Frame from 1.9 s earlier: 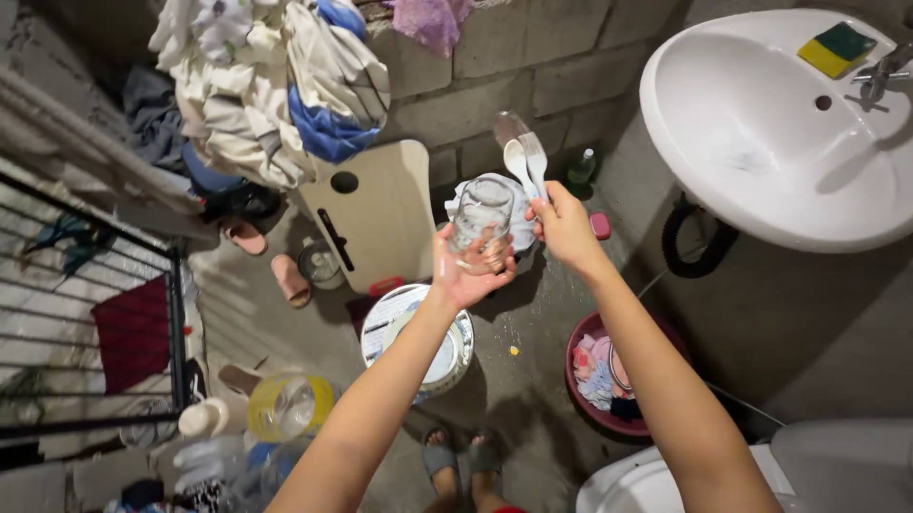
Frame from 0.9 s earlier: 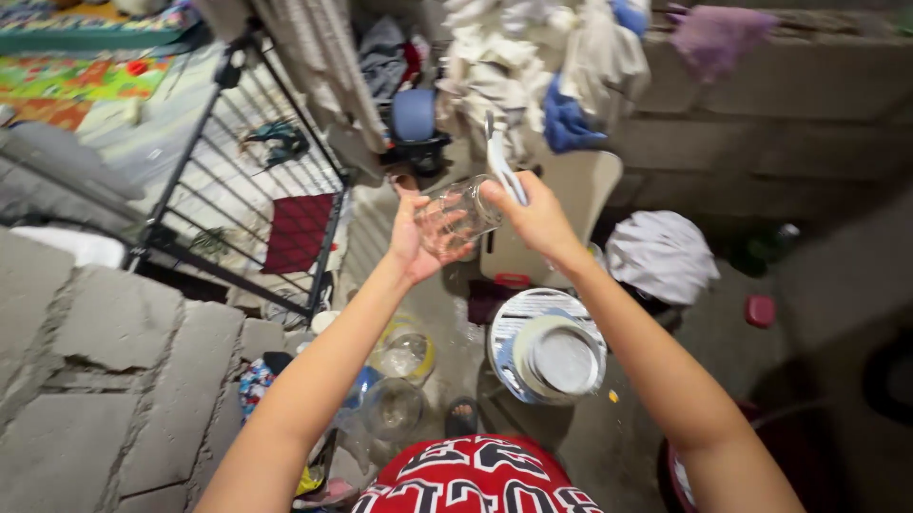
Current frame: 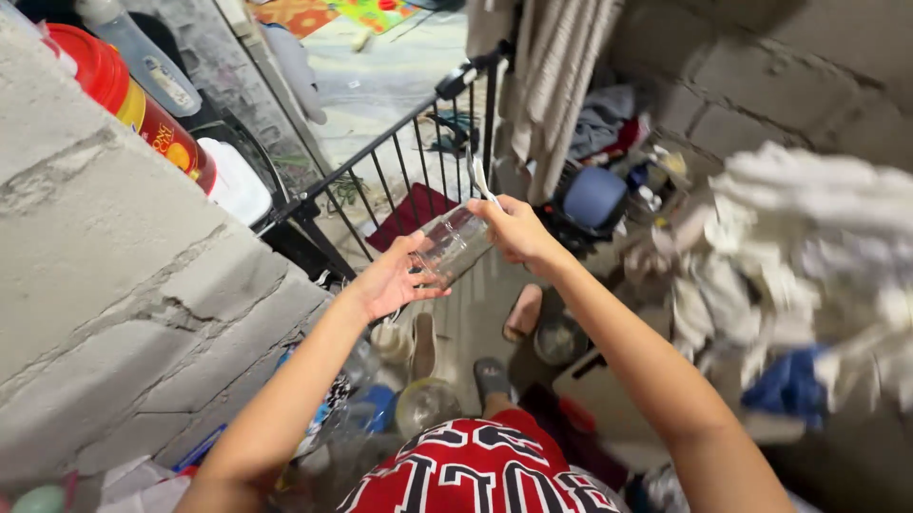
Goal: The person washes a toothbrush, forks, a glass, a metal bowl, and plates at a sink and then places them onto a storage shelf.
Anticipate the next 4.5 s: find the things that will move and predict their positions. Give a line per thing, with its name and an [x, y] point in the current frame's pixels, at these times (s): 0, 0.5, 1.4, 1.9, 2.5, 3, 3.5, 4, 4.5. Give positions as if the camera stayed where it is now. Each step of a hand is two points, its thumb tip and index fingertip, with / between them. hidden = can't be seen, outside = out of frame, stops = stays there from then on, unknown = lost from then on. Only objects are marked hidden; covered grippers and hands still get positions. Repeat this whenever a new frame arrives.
clear drinking glass: [452, 245] [481, 141] [420, 41] [413, 33] outside outside outside outside outside
bunch of forks and spoons: [482, 180] [480, 77] [478, 58] [475, 54] outside outside outside outside outside
black metal safety gate: [399, 178] [399, 178] [441, 183] [436, 180] [355, 215] [355, 215] hidden hidden hidden
left hand: [413, 240]/[432, 250] [475, 148]/[476, 130] [420, 37]/[415, 51] [407, 27]/[409, 45] outside outside outside outside outside
right hand: [475, 205]/[482, 219] [484, 90]/[485, 110] [465, 59]/[472, 80] [457, 55]/[458, 71] outside/[337, 3] outside outside outside outside

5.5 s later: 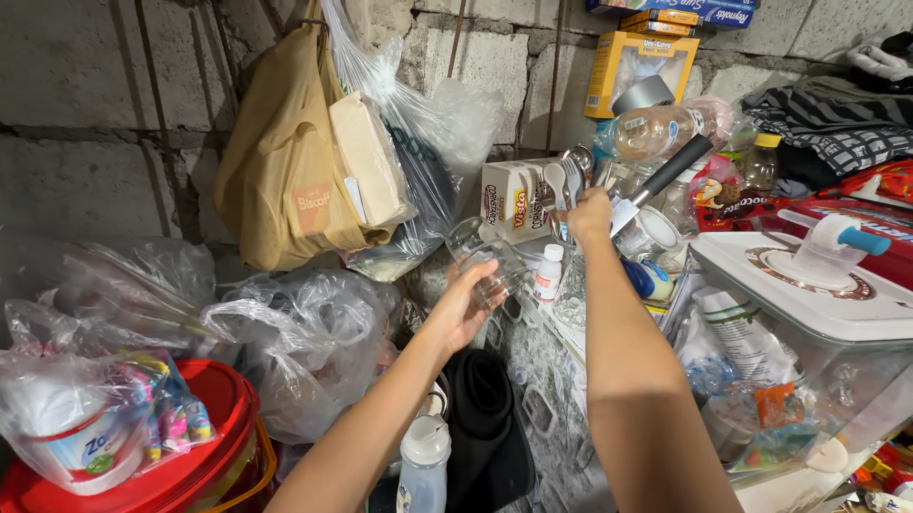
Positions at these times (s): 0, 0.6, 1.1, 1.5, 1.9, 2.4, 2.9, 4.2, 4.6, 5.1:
clear drinking glass: [486, 261] [512, 217] [513, 222] [506, 222] [491, 227] [445, 247] [443, 323] [391, 390] hidden hidden
bunch of forks and spoons: [565, 188] [568, 187] [579, 177] [596, 182] [583, 197] [570, 212] stops
translucent plastic container with label: hidden hidden hidden hidden hidden [406, 406] [407, 380] [362, 363] [372, 367] [343, 396]
clear plastic bag with handles: [302, 346] [302, 346] [302, 346] [302, 346] [302, 346] [302, 346] [302, 346] [302, 346] [302, 346] [297, 319]
left hand: [494, 265]/[471, 254] [520, 222]/[495, 211] [520, 227]/[492, 216] [514, 227]/[485, 218] [499, 239]/[469, 225] [463, 276]/[429, 245] [419, 409]/[386, 365] [372, 385]/[337, 349] [377, 404]/[364, 381] [301, 354]/[290, 323]
right hand: [560, 216]/[583, 197] [559, 214]/[572, 202] [576, 194]/[589, 190] [573, 206]/[591, 205] [581, 214]/[597, 211] [442, 251]/[474, 216] [424, 335]/[454, 304] [385, 428]/[385, 376] [393, 413]/[385, 384] [345, 389]/[330, 343]

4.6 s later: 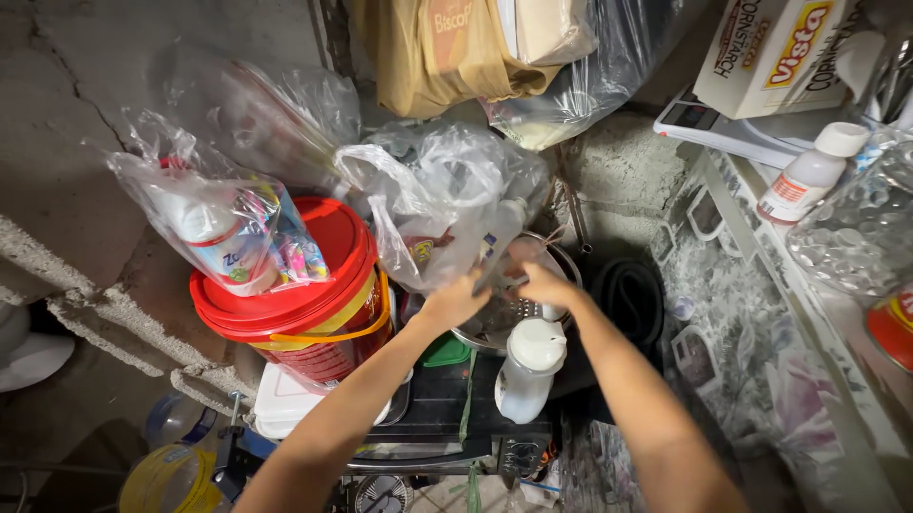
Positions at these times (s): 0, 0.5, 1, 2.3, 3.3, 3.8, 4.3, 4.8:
translucent plastic container with label: [489, 249] [449, 273] stops
clear plastic bag with handles: [439, 200] [419, 178] [414, 177] hidden hidden hidden hidden hidden
left hand: [487, 289]/[479, 261] [419, 217]/[413, 181] [402, 177]/[401, 180] outside outside outside outside outside
right hand: [506, 301]/[505, 268] [451, 267]/[447, 212] [430, 237]/[428, 217] outside outside outside outside outside

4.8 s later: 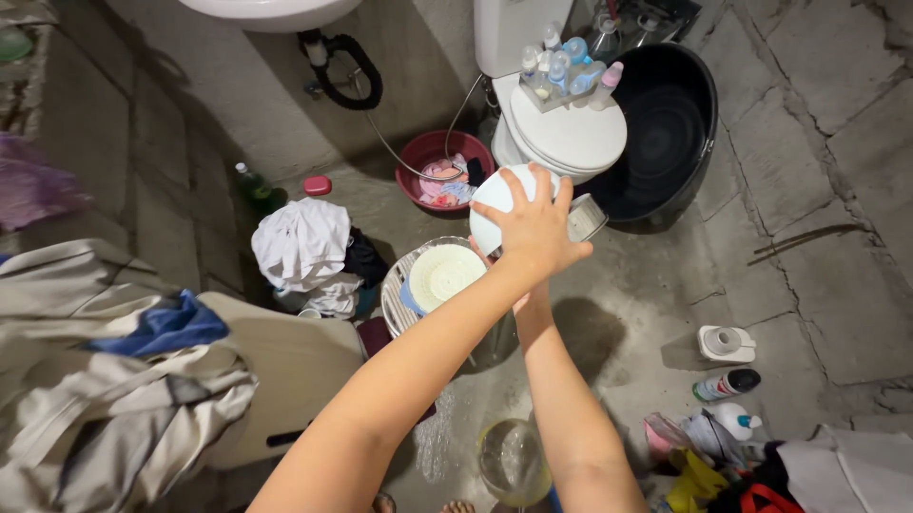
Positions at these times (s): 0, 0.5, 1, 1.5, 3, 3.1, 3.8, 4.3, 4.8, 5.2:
round metal bowl: [582, 218] [567, 245] [460, 261] outside hidden hidden hidden hidden hidden hidden
stack of white bowls: [511, 208] [478, 228] [379, 266] outside hidden hidden hidden hidden hidden hidden
left hand: [581, 254]/[561, 179] [570, 285]/[544, 195] [487, 284]/[430, 206] outside unknown
right hand: [550, 231]/[526, 207] [523, 254]/[485, 233] [400, 332]/[409, 263] outside unknown

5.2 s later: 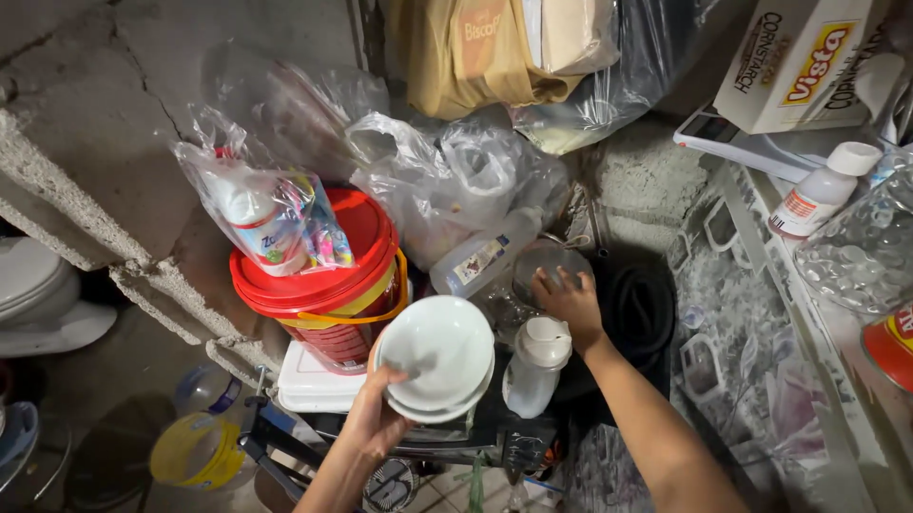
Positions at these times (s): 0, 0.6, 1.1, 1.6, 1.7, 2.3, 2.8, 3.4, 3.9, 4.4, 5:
stack of white bowls: [435, 356] [495, 259] [525, 274] [522, 278] [517, 285] [520, 295] [427, 359] hidden hidden hidden hidden
blue cutting board: hidden hidden hidden hidden hidden hidden outside outside outside outside [11, 462]
left hand: [404, 374]/[409, 352] [460, 265]/[484, 253] [493, 235]/[506, 266] [515, 263]/[504, 275] [520, 283]/[509, 284] [513, 301]/[477, 286] [250, 434]/[261, 421] outside outside outside outside
right hand: [546, 292]/[539, 273] [534, 287]/[515, 224] [528, 298]/[520, 246] [537, 275]/[532, 252] [529, 274]/[521, 263] [515, 266]/[511, 245] [147, 492]/[147, 472] outside outside outside outside/[3, 424]

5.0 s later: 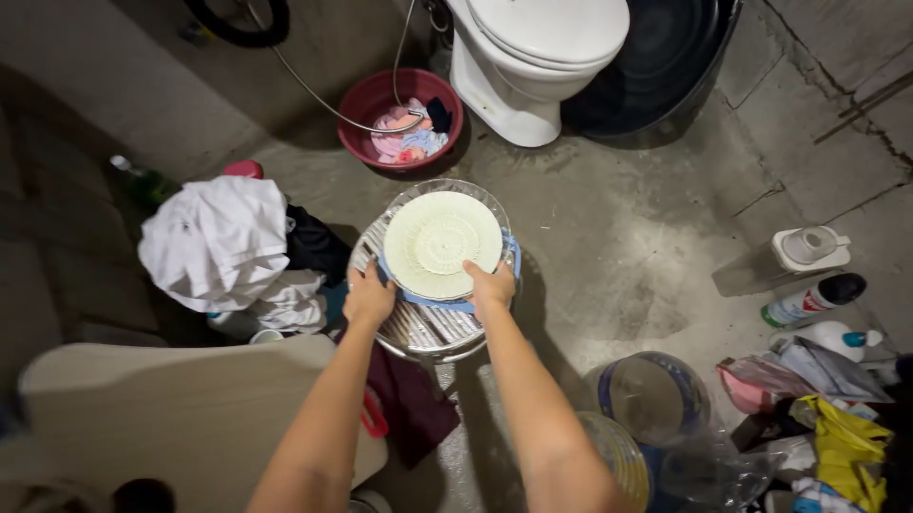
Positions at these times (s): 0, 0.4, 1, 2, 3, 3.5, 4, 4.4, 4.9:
stacked cream and clear plates: [444, 244] [448, 251] [587, 182] hidden hidden hidden hidden hidden hidden
blue cutting board: [445, 301] [447, 303] [385, 205] hidden hidden hidden hidden hidden hidden
left hand: [392, 285]/[370, 262] [393, 289]/[376, 269] [345, 234]/[312, 222] unknown
right hand: [463, 262]/[477, 259] [474, 278]/[485, 262] [627, 208]/[644, 180] unknown

